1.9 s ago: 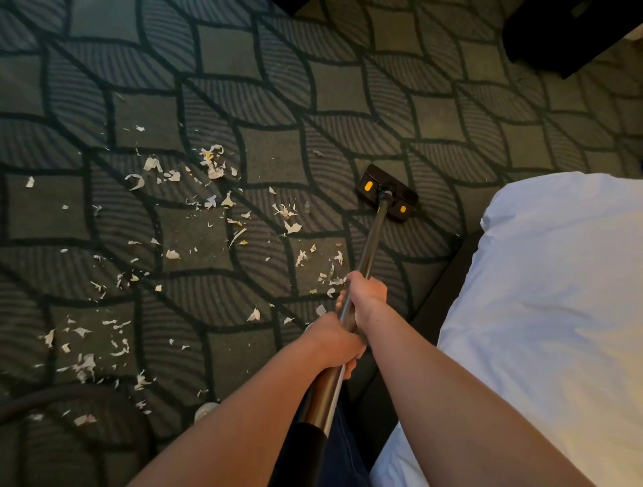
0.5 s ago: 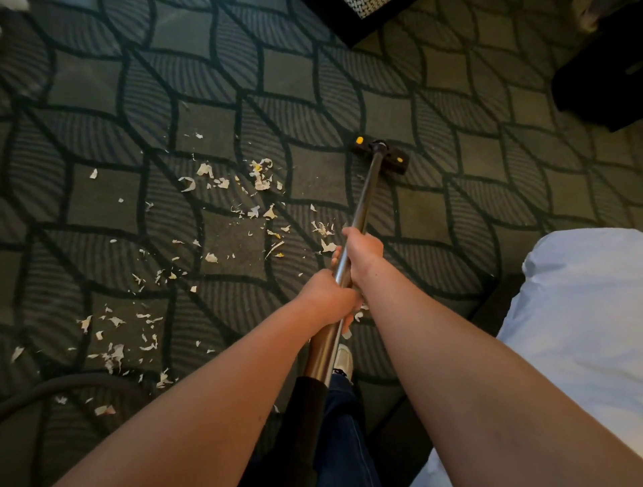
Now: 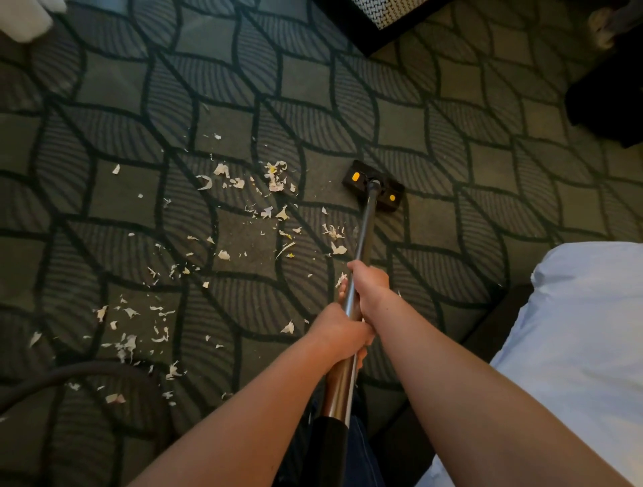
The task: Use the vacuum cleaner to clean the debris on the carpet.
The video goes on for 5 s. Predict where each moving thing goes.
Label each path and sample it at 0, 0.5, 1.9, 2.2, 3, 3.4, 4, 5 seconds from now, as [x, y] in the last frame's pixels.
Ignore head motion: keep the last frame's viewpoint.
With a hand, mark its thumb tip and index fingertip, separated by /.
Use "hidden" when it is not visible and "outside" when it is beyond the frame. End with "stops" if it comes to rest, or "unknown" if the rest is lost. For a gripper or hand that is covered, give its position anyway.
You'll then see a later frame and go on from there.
metal vacuum wand with black floor head: [360, 261] [320, 321] [212, 473] outside outside [263, 469] [327, 433] outside
left hand: [367, 333]/[357, 318] [324, 414]/[317, 400] outside outside outside outside outside outside
right hand: [347, 267]/[347, 272] [310, 328]/[310, 332] [208, 470]/[221, 460] outside/[210, 484] outside [262, 455]/[267, 449] [317, 424]/[319, 420] outside

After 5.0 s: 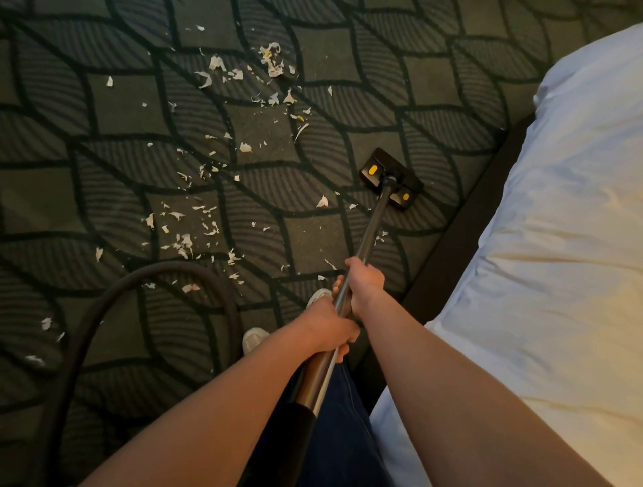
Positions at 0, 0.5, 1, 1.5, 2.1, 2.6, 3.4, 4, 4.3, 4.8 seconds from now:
metal vacuum wand with black floor head: [362, 257] [343, 272] [341, 252] [391, 220] [412, 231] [378, 251] [294, 279] [254, 296] [254, 298] [260, 281]
left hand: [353, 333]/[348, 317] [325, 358]/[325, 339] [319, 339]/[318, 322] [374, 295]/[370, 278] [401, 292]/[396, 280] [359, 320]/[357, 310] [262, 359]/[260, 340] [217, 385]/[217, 366] [216, 391]/[217, 373] [211, 392]/[212, 367]
right hand: [347, 262]/[349, 264] [325, 282]/[329, 284] [326, 261]/[332, 262] [373, 227]/[372, 230] [392, 239]/[390, 244] [359, 255]/[358, 263] [278, 282]/[280, 291] [238, 294]/[241, 302] [240, 296]/[241, 305] [241, 287]/[249, 289]

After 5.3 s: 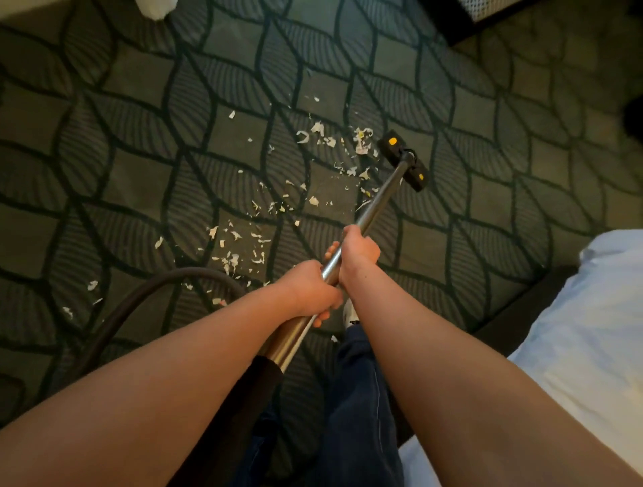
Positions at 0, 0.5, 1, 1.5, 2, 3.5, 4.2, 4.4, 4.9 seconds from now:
metal vacuum wand with black floor head: [360, 226] [408, 125] [399, 120] [407, 126] [409, 119] [471, 176] [486, 199] [492, 202] [496, 205]
left hand: [336, 300]/[335, 287] [423, 180]/[416, 173] [423, 160]/[417, 159] [402, 145]/[394, 164] [416, 140]/[401, 139] [482, 189]/[465, 194] [501, 212]/[478, 216] [504, 219]/[480, 223] [505, 229]/[482, 230]
right hand: [345, 231]/[344, 234] [396, 142]/[394, 144] [389, 137]/[388, 137] [410, 144]/[400, 159] [413, 148]/[404, 144] [489, 209]/[473, 210] [507, 236]/[488, 236] [515, 241]/[498, 242] [518, 248]/[505, 257]

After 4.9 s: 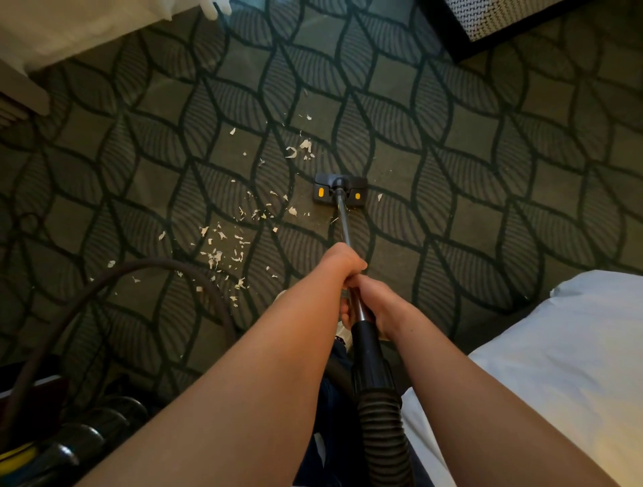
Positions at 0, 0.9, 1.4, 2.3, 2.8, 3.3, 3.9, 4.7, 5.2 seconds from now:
metal vacuum wand with black floor head: [348, 241] [310, 288] [280, 326] [247, 321] [286, 266] [347, 180] [366, 143] [358, 162] [330, 200]
left hand: [361, 262]/[350, 260] [326, 309]/[314, 304] [290, 343]/[283, 342] [236, 378]/[232, 379] [270, 322]/[265, 323] [338, 225]/[333, 225] [373, 182]/[368, 187] [356, 184]/[363, 212] [321, 225]/[320, 250]
right hand: [342, 281]/[337, 287] [297, 340]/[293, 335] [257, 377]/[253, 375] [235, 339]/[240, 341] [272, 288]/[277, 289] [334, 201]/[337, 207] [360, 164]/[360, 171] [349, 181]/[368, 172] [320, 218]/[327, 219]

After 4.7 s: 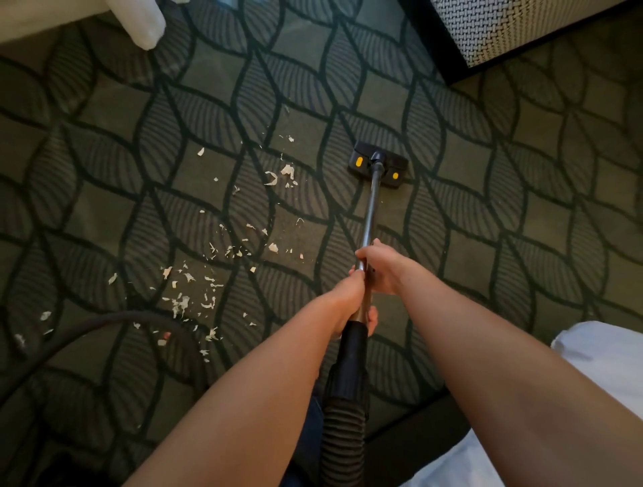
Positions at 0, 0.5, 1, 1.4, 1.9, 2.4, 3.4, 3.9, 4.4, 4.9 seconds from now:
metal vacuum wand with black floor head: [367, 233] [335, 290] [287, 335] [243, 370] [183, 430] [158, 474] [210, 233] [266, 91] [276, 110] [271, 136]
left hand: [368, 268]/[377, 302] [328, 331]/[328, 371] [267, 381]/[259, 432] [212, 419]/[198, 476] outside outside [185, 289]/[217, 334] [261, 126]/[285, 154] [276, 133]/[294, 154] [270, 161]/[291, 182]
right hand: [355, 254]/[375, 237] [321, 307]/[328, 301] [277, 350]/[285, 343] [234, 380]/[242, 372] [173, 431]/[187, 419] [153, 476]/[169, 460] [212, 263]/[218, 249] [271, 127]/[268, 123] [272, 143]/[279, 135] [271, 170]/[274, 158]

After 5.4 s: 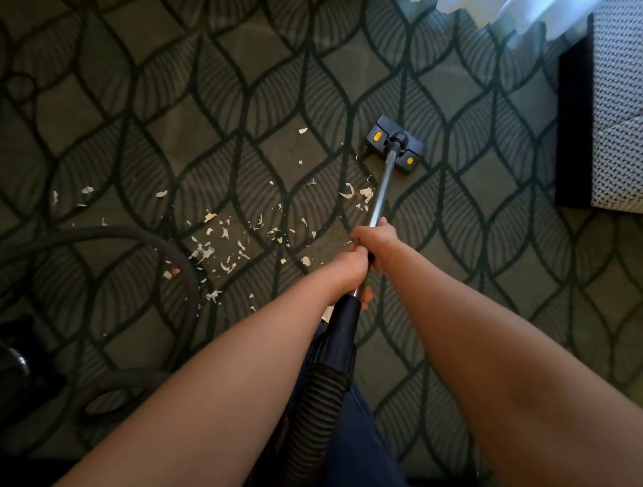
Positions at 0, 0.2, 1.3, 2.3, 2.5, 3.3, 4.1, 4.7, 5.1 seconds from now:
metal vacuum wand with black floor head: [376, 215] [365, 224] [313, 281] [290, 315] [272, 322] [161, 378] [113, 427] [83, 448] [123, 373]
left hand: [363, 246]/[368, 271] [349, 257]/[355, 282] [289, 326]/[296, 362] [259, 370]/[261, 417] [236, 376]/[243, 423] [100, 435]/[110, 462] outside outside [68, 431]/outside
right hand: [353, 237]/[362, 227] [344, 246]/[354, 235] [287, 301]/[302, 291] [268, 336]/[273, 327] [252, 343]/[257, 334] [140, 394]/[154, 383] [89, 444]/[111, 427] [71, 450]/[97, 431] [122, 377]/[132, 369]

